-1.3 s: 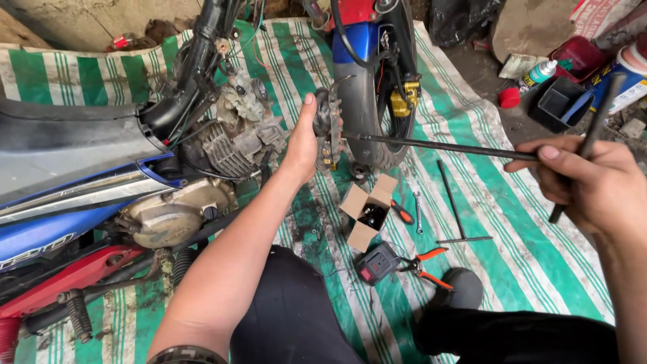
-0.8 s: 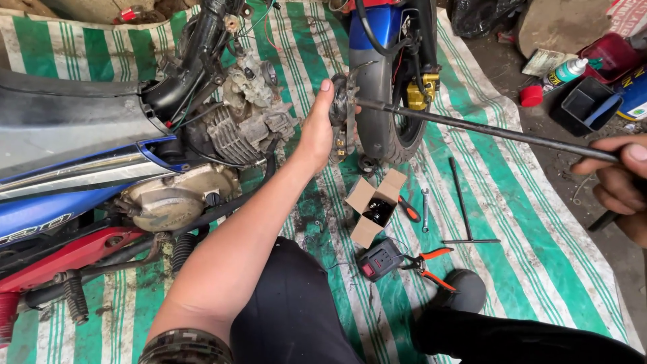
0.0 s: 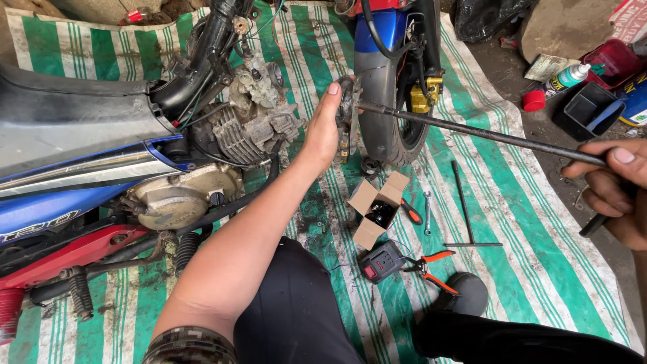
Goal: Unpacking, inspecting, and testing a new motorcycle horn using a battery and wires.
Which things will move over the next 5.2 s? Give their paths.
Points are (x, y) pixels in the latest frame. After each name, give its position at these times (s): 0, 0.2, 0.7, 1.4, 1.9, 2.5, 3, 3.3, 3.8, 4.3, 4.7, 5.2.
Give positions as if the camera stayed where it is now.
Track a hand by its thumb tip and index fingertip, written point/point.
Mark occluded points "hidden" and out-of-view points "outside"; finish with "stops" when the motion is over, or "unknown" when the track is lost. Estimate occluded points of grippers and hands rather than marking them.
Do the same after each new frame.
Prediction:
dirty black horn with metal bracket: (347, 113) (347, 113) (350, 115) (356, 121) (358, 121) (356, 121) (352, 135) (349, 138) (350, 139) (344, 162) (330, 151) (334, 150)
large black T-handle socket wrench: (500, 138) (500, 136) (502, 138) (507, 149) (511, 157) (514, 157) (507, 150) (504, 154) (502, 157) (500, 197) (477, 182) (428, 206)
left hand: (332, 86)/(356, 77) (332, 86)/(355, 76) (337, 86)/(357, 80) (341, 86)/(373, 107) (343, 86)/(372, 104) (342, 85)/(369, 109) (349, 97)/(370, 106) (345, 96)/(367, 120) (345, 99)/(368, 118) (353, 117)/(366, 146) (338, 107)/(349, 136) (346, 116)/(344, 126)

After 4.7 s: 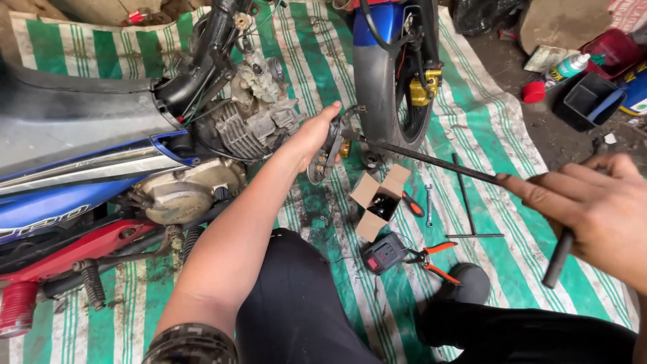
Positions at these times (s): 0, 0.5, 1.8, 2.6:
dirty black horn with metal bracket: (329, 148) (333, 147) (332, 127) (335, 129)
large black T-handle socket wrench: (475, 175) (428, 201) (450, 186) (446, 192)
left hand: (335, 103)/(347, 132) (344, 113)/(343, 123) (329, 86)/(345, 101) (331, 89)/(348, 102)
right hand: (536, 221)/(508, 172) (465, 231)/(459, 237) (493, 207)/(477, 191) (490, 210)/(471, 201)

